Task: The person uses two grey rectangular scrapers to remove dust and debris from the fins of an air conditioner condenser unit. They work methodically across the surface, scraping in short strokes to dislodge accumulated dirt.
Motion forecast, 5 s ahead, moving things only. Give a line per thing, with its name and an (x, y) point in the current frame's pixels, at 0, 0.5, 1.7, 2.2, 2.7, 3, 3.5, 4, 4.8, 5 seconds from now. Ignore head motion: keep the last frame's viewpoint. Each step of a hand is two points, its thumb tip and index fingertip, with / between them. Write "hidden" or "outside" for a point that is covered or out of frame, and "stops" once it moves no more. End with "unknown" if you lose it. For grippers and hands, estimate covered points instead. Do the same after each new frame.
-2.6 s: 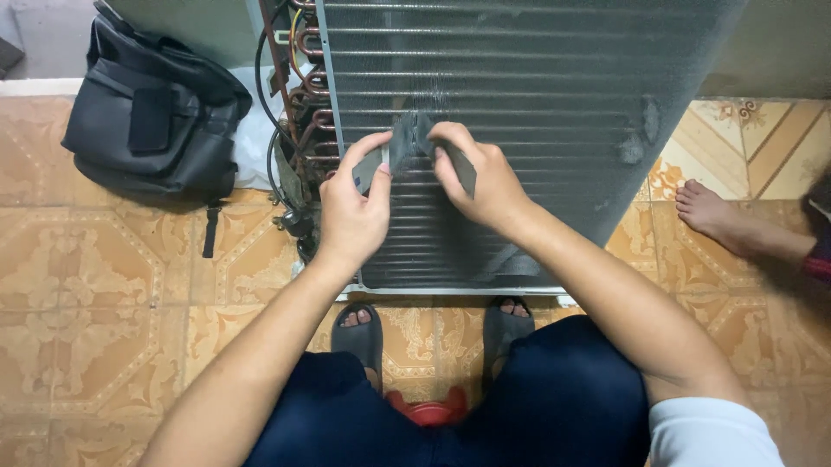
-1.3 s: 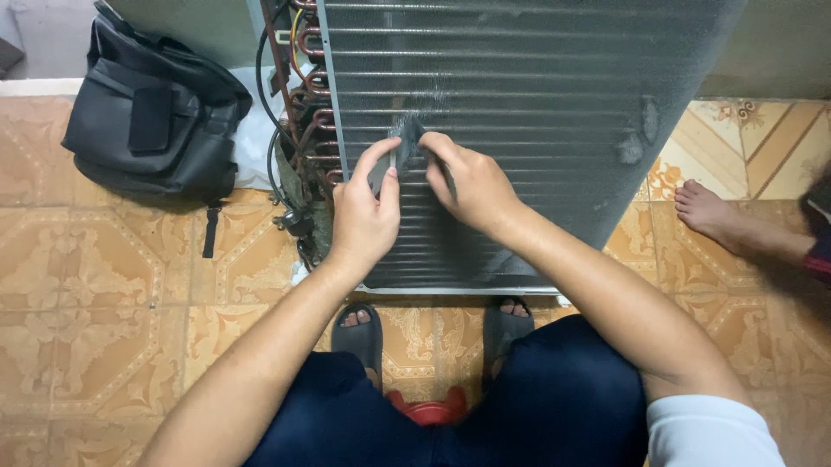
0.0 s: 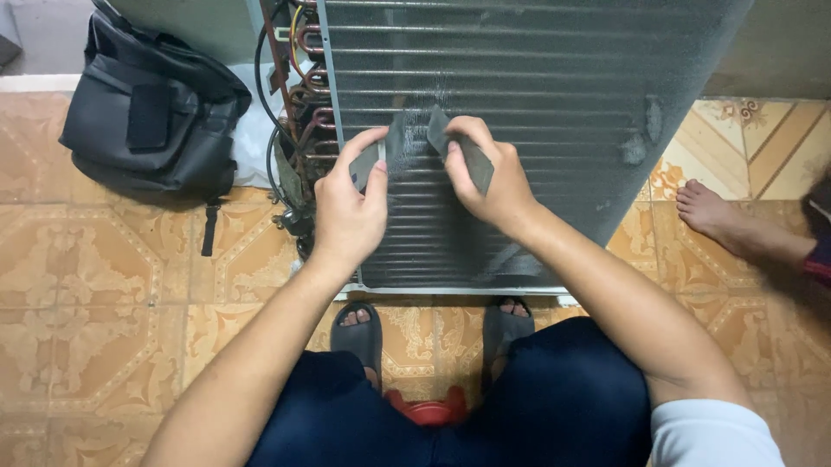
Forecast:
plain grey rectangular scraper: (461, 149) (451, 155) (441, 160) (441, 159) (441, 159) (441, 160) (453, 148) (450, 158) (437, 159) (439, 160)
right hand: (453, 145)/(445, 129) (440, 151)/(431, 136) (431, 157)/(420, 139) (431, 157)/(421, 138) (430, 155)/(420, 137) (429, 155)/(417, 140) (442, 145)/(433, 130) (434, 153)/(426, 134) stops

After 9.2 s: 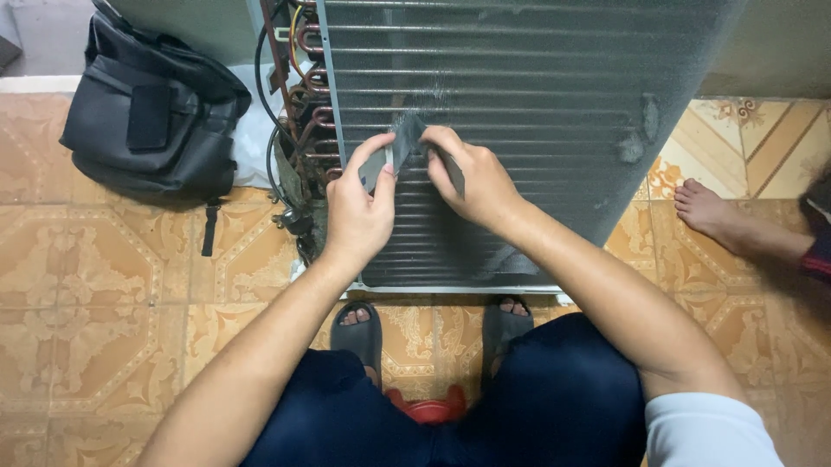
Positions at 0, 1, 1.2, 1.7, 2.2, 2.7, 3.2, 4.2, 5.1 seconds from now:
grey scraper with white tape band and blue mark: (388, 154) (358, 138) (360, 140) (367, 148) (367, 148) (364, 147) (362, 146) (376, 154) (385, 158)
plain grey rectangular scraper: (445, 157) (530, 115) (514, 125) (498, 127) (497, 126) (473, 141) (450, 194) (445, 159) (438, 161)
left hand: (385, 170)/(390, 135) (358, 157)/(361, 119) (359, 159)/(363, 122) (366, 164)/(369, 130) (364, 165)/(369, 131) (363, 163)/(367, 128) (360, 161)/(363, 129) (375, 170)/(381, 134) (382, 172)/(389, 135)
right hand: (431, 153)/(421, 134) (520, 115)/(529, 76) (504, 125)/(505, 91) (489, 125)/(486, 94) (488, 125)/(485, 94) (469, 144)/(440, 129) (455, 192)/(426, 185) (434, 159)/(422, 130) (432, 157)/(419, 127)

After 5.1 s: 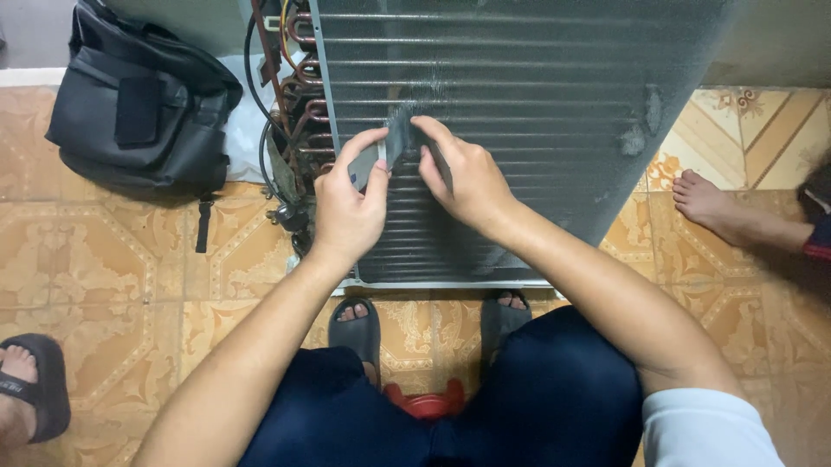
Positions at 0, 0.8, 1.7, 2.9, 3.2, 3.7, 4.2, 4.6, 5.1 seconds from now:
grey scraper with white tape band and blue mark: (380, 152) (383, 152) (383, 152) (372, 151) (374, 151) (382, 160) (361, 143) (359, 165) (362, 171)
plain grey rectangular scraper: (435, 154) (438, 152) (440, 154) (443, 151) (439, 157) (434, 160) (567, 76) (676, 80) (536, 141)
left hand: (378, 166)/(384, 129) (381, 167)/(386, 134) (380, 167)/(385, 131) (369, 167)/(375, 130) (371, 168)/(376, 131) (382, 174)/(388, 136) (361, 168)/(358, 128) (346, 169)/(354, 141) (351, 175)/(357, 143)
right hand: (428, 151)/(416, 120) (431, 149)/(418, 119) (431, 150)/(419, 119) (435, 152)/(420, 119) (428, 155)/(414, 124) (424, 155)/(408, 123) (548, 73)/(582, 6) (715, 41)/(689, 6) (538, 109)/(515, 108)

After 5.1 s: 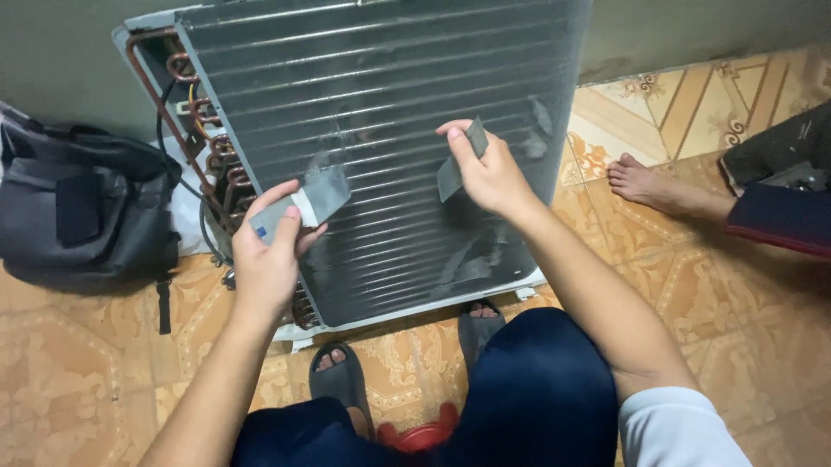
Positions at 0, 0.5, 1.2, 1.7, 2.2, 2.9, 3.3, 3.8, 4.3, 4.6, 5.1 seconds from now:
grey scraper with white tape band and blue mark: (303, 206) (312, 199) (339, 179) (327, 168) (307, 177) (342, 169) (277, 139) (275, 177) (297, 193) (301, 193) (293, 202)
plain grey rectangular scraper: (461, 160) (477, 146) (408, 168) (425, 171) (429, 163) (439, 170) (511, 115) (446, 142) (402, 179) (401, 183) (383, 197)
left hand: (292, 211)/(295, 181) (304, 204)/(311, 176) (335, 180)/(353, 158) (323, 175)/(338, 155) (305, 187)/(318, 166) (323, 173)/(336, 146) (282, 168)/(286, 134) (266, 176)/(270, 145) (286, 193)/(292, 167) (292, 195)/(303, 172) (287, 202)/(302, 183)
right hand: (456, 132)/(438, 133) (489, 113)/(473, 120) (411, 169)/(404, 151) (419, 167)/(413, 150) (426, 159)/(416, 145) (442, 161)/(430, 140) (504, 120)/(507, 94) (444, 129)/(438, 109) (397, 174)/(380, 160) (395, 178)/(379, 164) (379, 195)/(363, 181)

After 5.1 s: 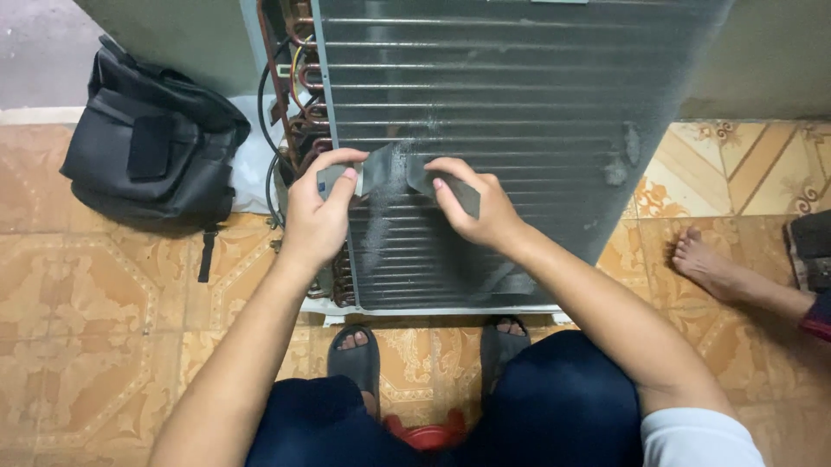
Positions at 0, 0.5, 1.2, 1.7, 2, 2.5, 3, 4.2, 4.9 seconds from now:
grey scraper with white tape band and blue mark: (356, 178) (358, 178) (367, 179) (367, 181) (366, 181) (362, 183) (392, 96) outside outside
plain grey rectangular scraper: (444, 185) (449, 187) (444, 182) (441, 180) (443, 181) (454, 161) (590, 3) outside outside
left hand: (349, 177)/(367, 160) (350, 170)/(367, 155) (357, 181)/(372, 164) (357, 181)/(371, 165) (355, 182)/(371, 165) (352, 183)/(366, 167) (383, 93)/(393, 68) outside outside
right hand: (440, 182)/(426, 166) (450, 172)/(435, 159) (445, 182)/(432, 166) (438, 178)/(426, 163) (438, 180)/(426, 163) (452, 157)/(456, 133) outside outside outside

